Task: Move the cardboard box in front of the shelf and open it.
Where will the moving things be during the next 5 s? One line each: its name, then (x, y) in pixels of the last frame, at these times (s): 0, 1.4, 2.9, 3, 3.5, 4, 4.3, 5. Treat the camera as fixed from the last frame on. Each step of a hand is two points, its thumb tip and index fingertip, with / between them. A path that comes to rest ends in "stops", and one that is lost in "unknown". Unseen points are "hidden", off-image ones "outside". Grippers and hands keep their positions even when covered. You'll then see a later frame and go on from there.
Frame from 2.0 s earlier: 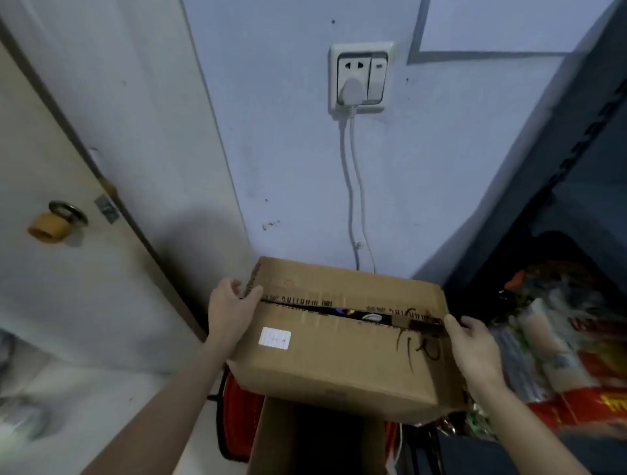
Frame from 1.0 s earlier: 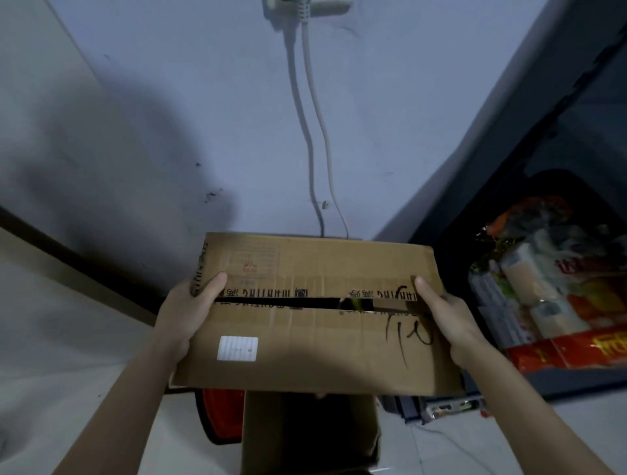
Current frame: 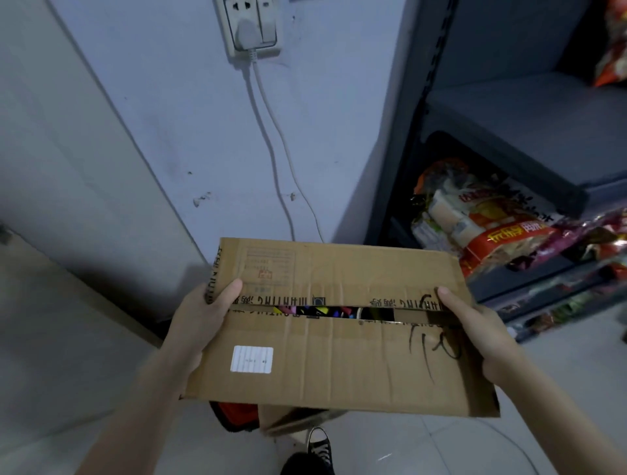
brown cardboard box: (338, 325) outside hidden hidden hidden hidden hidden hidden
left hand: (242, 279)/(244, 288) outside outside outside unknown
right hand: (436, 287)/(434, 307) outside unknown

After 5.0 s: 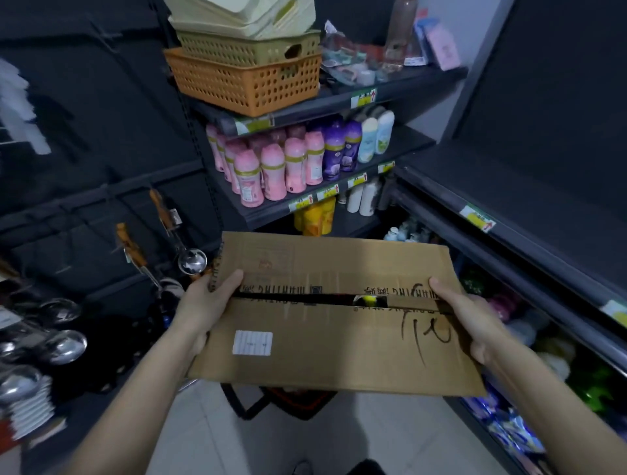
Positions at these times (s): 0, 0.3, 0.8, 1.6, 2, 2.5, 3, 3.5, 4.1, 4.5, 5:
brown cardboard box: (335, 311) (329, 267) (328, 252) (325, 257) (332, 255) (344, 254) (356, 274) (341, 273) (341, 275) (339, 264) (329, 269)
left hand: (243, 266)/(242, 275) (249, 244)/(247, 253) (257, 250)/(255, 264) (251, 266)/(246, 284) (257, 259)/(246, 275) (266, 273)/(274, 271) (335, 335)/(302, 309) (337, 324)/(308, 312) (307, 288)/(291, 279) (290, 255)/(278, 253) (288, 262)/(255, 243)
right hand: (427, 277)/(428, 292) (394, 225)/(393, 239) (364, 201)/(365, 216) (362, 206)/(364, 215) (378, 200)/(377, 208) (379, 200)/(376, 206) (389, 220)/(385, 215) (385, 221)/(381, 214) (374, 208)/(375, 200) (360, 180)/(356, 174) (327, 212)/(322, 191)

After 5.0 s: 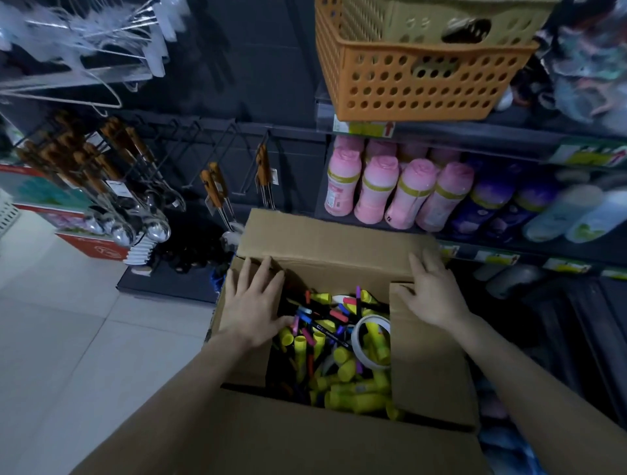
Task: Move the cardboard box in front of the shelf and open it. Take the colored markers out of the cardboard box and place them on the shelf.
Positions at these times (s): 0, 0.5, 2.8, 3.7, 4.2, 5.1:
brown cardboard box: (341, 353) (340, 359) (332, 372) (335, 353) stops
white tape roll: (373, 342) (373, 342) (373, 342) (375, 338) (376, 341) (360, 338)
left hand: (295, 312)/(281, 265) (285, 334)/(286, 278) (208, 335)/(203, 311) (321, 346)/(331, 298) (303, 329)/(310, 312) (291, 327)/(274, 332)
right hand: (396, 284)/(414, 252) (375, 316)/(399, 265) (453, 363)/(461, 347) (358, 351)/(386, 309) (364, 341)/(383, 309) (365, 307)/(383, 325)

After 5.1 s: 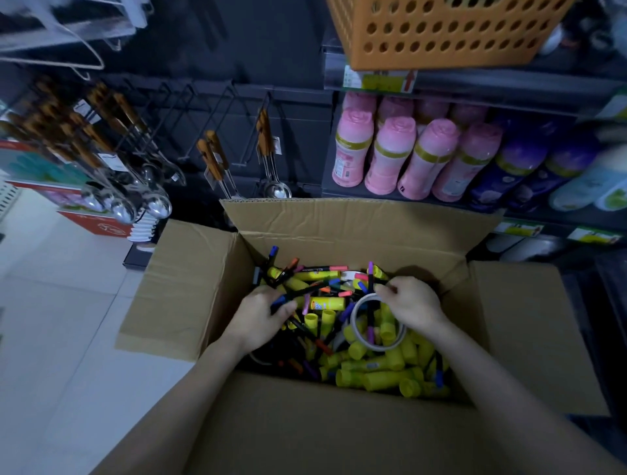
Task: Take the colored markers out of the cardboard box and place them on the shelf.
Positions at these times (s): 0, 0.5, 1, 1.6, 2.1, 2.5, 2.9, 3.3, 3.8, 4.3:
bunch of markers with blue and pink caps: (294, 294) (304, 301) (319, 294) (307, 284) (301, 264) (291, 256) (279, 282) (297, 280) (307, 286) (340, 263)
bunch of markers with green, purple and red caps: hidden (356, 281) (360, 284) (352, 282) (363, 261) (379, 254) (354, 297) (358, 293) (375, 298) (442, 324)
white tape roll: (378, 321) (395, 318) stops
left hand: (300, 305)/(282, 310) (310, 297)/(260, 278) (329, 304)/(317, 287) (296, 291)/(293, 278) (286, 275)/(290, 265) (307, 271)/(297, 280) (287, 297)/(285, 298) (301, 298)/(294, 307) (308, 308)/(307, 316) (351, 280)/(347, 284)
right hand: (378, 284)/(398, 302) (361, 304)/(357, 283) (357, 304)/(362, 295) (347, 293)/(357, 294) (344, 254)/(349, 261) (364, 228)/(363, 239) (341, 289)/(340, 293) (342, 289)/(346, 297) (355, 285)/(358, 293) (432, 283)/(431, 295)

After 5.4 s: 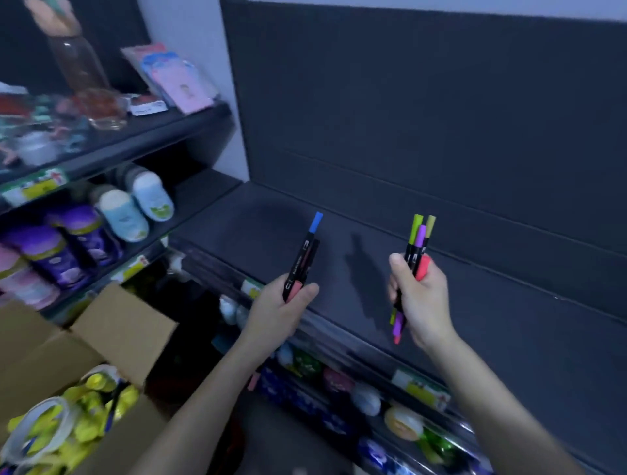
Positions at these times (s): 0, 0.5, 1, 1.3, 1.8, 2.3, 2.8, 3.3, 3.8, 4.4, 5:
bunch of markers with blue and pink caps: (299, 272) (377, 268) (394, 265) (398, 269) (420, 290) (433, 341) (438, 345) (438, 345) (404, 326) (404, 326) hidden
bunch of markers with green, purple and red caps: (411, 272) (405, 328) (425, 327) (427, 332) (425, 338) (424, 333) (424, 323) (428, 315) (443, 302) (443, 302) hidden
left hand: (316, 283)/(294, 302) (401, 275)/(379, 286) (411, 275)/(390, 279) (414, 277)/(394, 279) (429, 296)/(413, 288) (449, 343)/(445, 315) (436, 347)/(433, 304) (436, 350)/(435, 310) (382, 316)/(365, 288) (117, 374)/(107, 370) (49, 444)/(24, 410)
right hand: (393, 256)/(398, 270) (421, 324)/(436, 323) (432, 307)/(433, 292) (425, 307)/(435, 289) (478, 298)/(473, 295) (524, 331)/(507, 319) (512, 318)/(498, 316) (502, 319)/(492, 318) (417, 292)/(409, 284) (228, 317)/(222, 320) (94, 379)/(91, 376)

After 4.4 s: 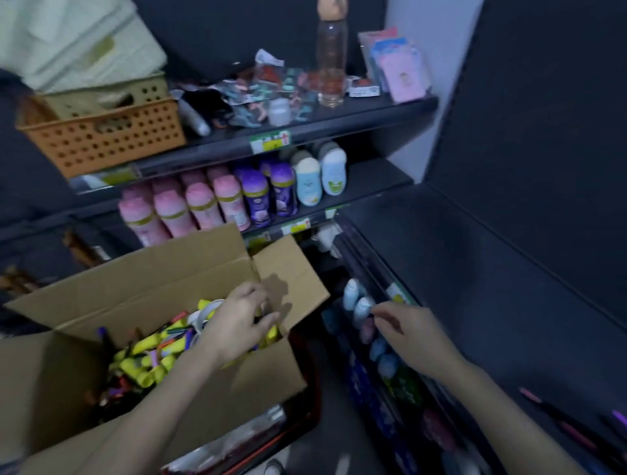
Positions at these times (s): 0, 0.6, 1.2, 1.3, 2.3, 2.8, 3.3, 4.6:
white tape roll: (211, 316) (201, 315) (168, 319) (161, 321) (157, 327) (163, 346) (225, 282) (211, 299)
white tape roll: hidden (252, 305) (252, 305) (252, 305) (252, 305) (252, 305) hidden (232, 296)
bunch of yellow glue sticks: hidden hidden (223, 317) (223, 317) (216, 328) (219, 298) (244, 265) (250, 262)
left hand: (277, 316)/(269, 308) (215, 335)/(209, 301) (187, 327)/(170, 305) (180, 329)/(163, 309) (180, 334)/(160, 308) (175, 349)/(171, 333) (225, 281)/(231, 287) (211, 287)/(218, 277)
right hand: (378, 318)/(369, 316) (258, 308)/(255, 304) (238, 309)/(240, 306) (239, 311)/(243, 309) (214, 351)/(232, 328) (223, 324)/(225, 310) (237, 290)/(243, 274) (241, 280)/(248, 266)

